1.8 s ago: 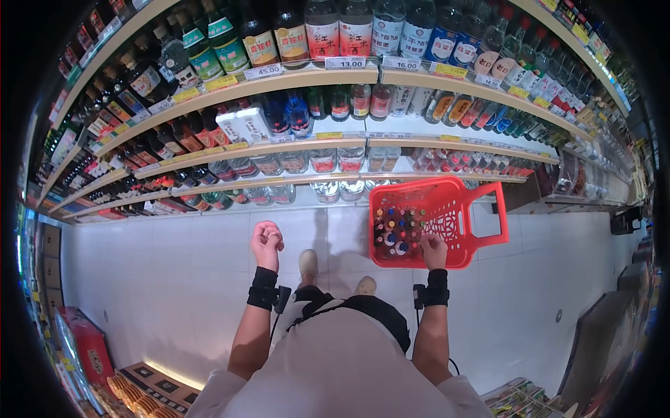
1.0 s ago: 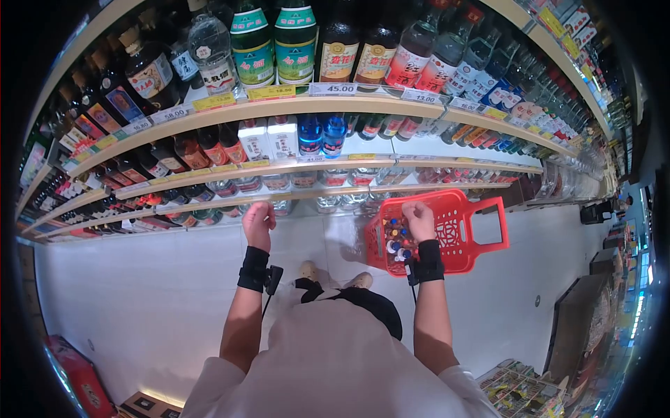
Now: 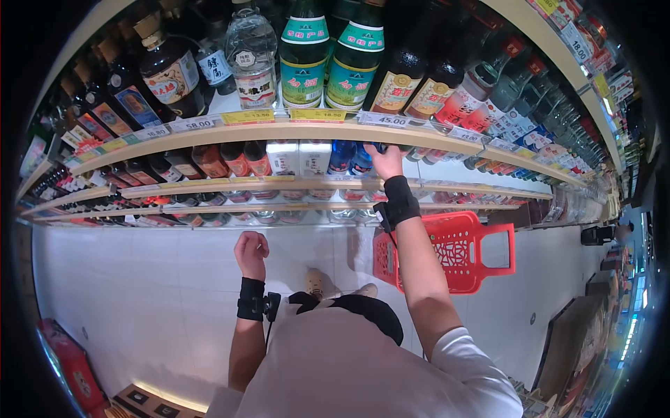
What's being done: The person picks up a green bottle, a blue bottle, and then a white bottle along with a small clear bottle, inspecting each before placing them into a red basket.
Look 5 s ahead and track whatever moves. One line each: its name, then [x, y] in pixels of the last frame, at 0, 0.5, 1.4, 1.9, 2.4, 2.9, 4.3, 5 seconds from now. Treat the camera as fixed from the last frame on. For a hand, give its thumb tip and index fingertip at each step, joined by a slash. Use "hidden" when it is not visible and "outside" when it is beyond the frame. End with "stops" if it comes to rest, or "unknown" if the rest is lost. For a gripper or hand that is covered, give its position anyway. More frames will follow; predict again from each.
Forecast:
blue glass liquor bottle: [364, 158] [366, 160] [410, 168] [417, 217] [417, 234] [417, 233] [415, 258] [442, 250]
left hand: [254, 234]/[256, 239] [252, 236]/[255, 242] [269, 237]/[272, 244] [362, 241]/[362, 221] [411, 280]/[411, 234] [406, 266]/[418, 234] [393, 300]/[424, 275] [437, 304]/[436, 264]
right hand: [365, 144]/[374, 138] [375, 146]/[386, 143] [441, 165]/[440, 167] [450, 207]/[449, 205] [453, 216]/[442, 218] [465, 218]/[442, 201] [472, 240]/[454, 215] [488, 231]/[485, 224]

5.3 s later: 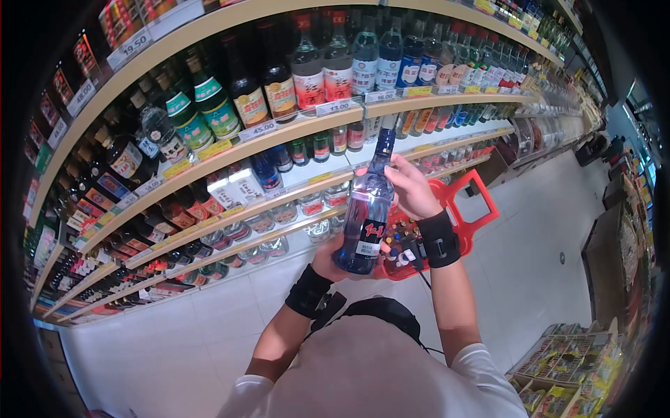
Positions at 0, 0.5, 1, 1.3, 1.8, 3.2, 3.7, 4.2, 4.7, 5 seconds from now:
blue glass liquor bottle: [367, 210] [432, 210] [464, 218] [468, 224] [480, 222] [431, 234] [441, 219] [429, 234] [417, 248] [406, 253]
left hand: [339, 232]/[379, 229] [437, 247]/[425, 213] [465, 249]/[458, 216] [468, 250]/[461, 213] [489, 255]/[474, 231] [422, 261]/[413, 235] [378, 220]/[379, 226] [368, 238]/[372, 250] [372, 252]/[375, 261] [369, 265]/[372, 272]
right hand: [388, 167]/[376, 160] [454, 202]/[449, 183] [487, 224]/[489, 197] [493, 232]/[495, 203] [501, 195]/[490, 177] [449, 219]/[451, 215] [448, 213]/[454, 209] [437, 231]/[444, 227] [424, 248]/[432, 244] [412, 254]/[419, 252]

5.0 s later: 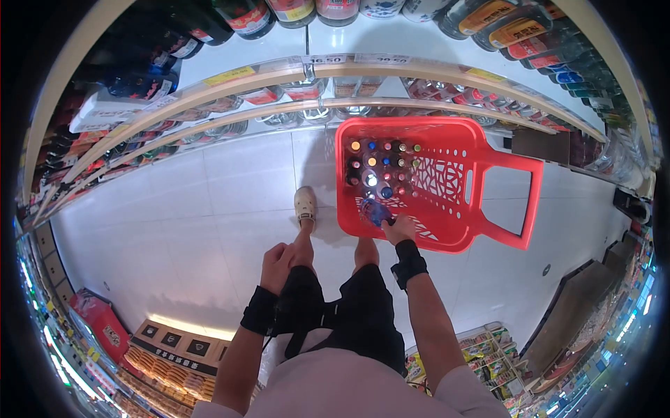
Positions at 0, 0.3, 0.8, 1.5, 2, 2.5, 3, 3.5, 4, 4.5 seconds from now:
blue glass liquor bottle: [377, 213] [363, 205] [356, 199] stops
left hand: [292, 244]/[292, 258] [295, 241]/[295, 251] [288, 242]/[288, 246] [292, 236]/[292, 239] [298, 232]/[298, 236] [306, 227]/[301, 235] [335, 225]/[321, 245] [365, 265]/[365, 290] [361, 309]/[348, 327] [316, 341]/[330, 347]
right hand: [383, 222]/[396, 222] [366, 213]/[378, 213] [356, 204]/[363, 207] [351, 200]/[354, 206] [351, 196]/[355, 199] [365, 192]/[367, 198] [432, 220]/[428, 232] [497, 233]/[490, 233] [508, 238]/[503, 245] [511, 241]/[500, 250]

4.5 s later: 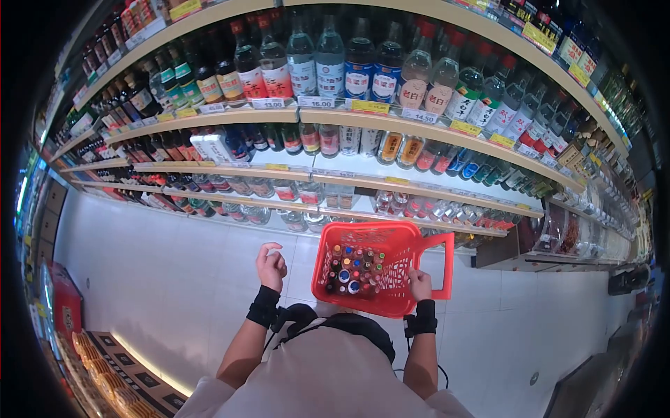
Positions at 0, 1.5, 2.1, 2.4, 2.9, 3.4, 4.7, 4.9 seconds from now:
red plastic shopping basket: [366, 268] [363, 266] [364, 268] [361, 268] [352, 267] [342, 264] [312, 260] [306, 258]
left hand: [275, 251]/[280, 254] [325, 325]/[330, 326] [302, 345]/[307, 346] [302, 341]/[307, 342] [293, 341]/[297, 341] [286, 349]/[291, 348] unknown
right hand: [412, 267]/[406, 277] [443, 280]/[455, 266] [437, 279]/[444, 265] [433, 283]/[440, 269] [423, 280]/[429, 267] [407, 276]/[414, 263] [364, 268]/[373, 257] [357, 266]/[365, 255]

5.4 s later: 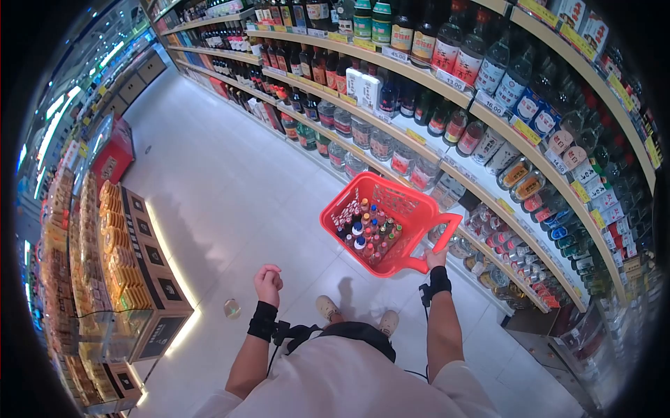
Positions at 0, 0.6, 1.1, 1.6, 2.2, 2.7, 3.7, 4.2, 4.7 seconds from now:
left hand: [274, 270]/[276, 272] [219, 262]/[219, 263] [194, 247]/[195, 246] [176, 184]/[180, 193] [221, 117]/[220, 126] [244, 92]/[244, 91] [271, 100]/[264, 110] [276, 87]/[269, 96] [272, 87]/[265, 95]
right hand: [427, 249]/[439, 242] [422, 251]/[432, 251] [419, 226]/[427, 225] [367, 176]/[365, 183] [356, 171]/[351, 177] [336, 174]/[340, 175] [371, 148]/[372, 146] [383, 89]/[396, 87] [390, 88]/[401, 92]

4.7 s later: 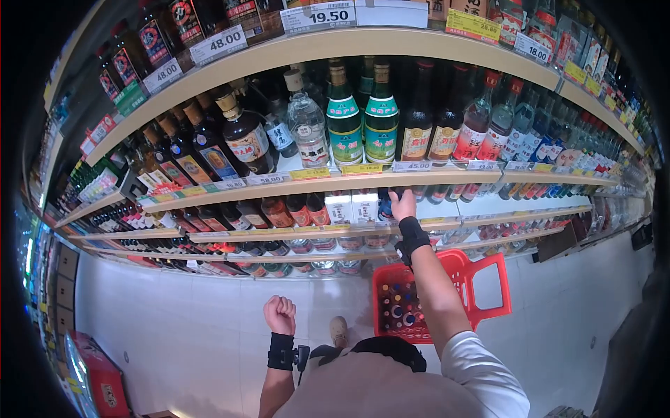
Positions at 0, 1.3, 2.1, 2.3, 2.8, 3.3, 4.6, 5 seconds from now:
blue glass liquor bottle: [387, 205] [453, 263] [482, 270] [489, 272] [489, 272] [487, 271] [489, 268] [498, 284]
left hand: [276, 296]/[277, 311] [445, 306]/[439, 269] [488, 320]/[481, 283] [495, 319]/[485, 281] [490, 315]/[481, 281] [482, 312]/[471, 278] [481, 301]/[473, 274] [475, 296]/[490, 283]
right hand: [391, 194]/[402, 190] [477, 240]/[475, 226] [502, 290]/[494, 260] [500, 298]/[496, 264] [502, 286]/[494, 263] [506, 282]/[492, 263] [506, 277]/[506, 247] [529, 286]/[518, 257]

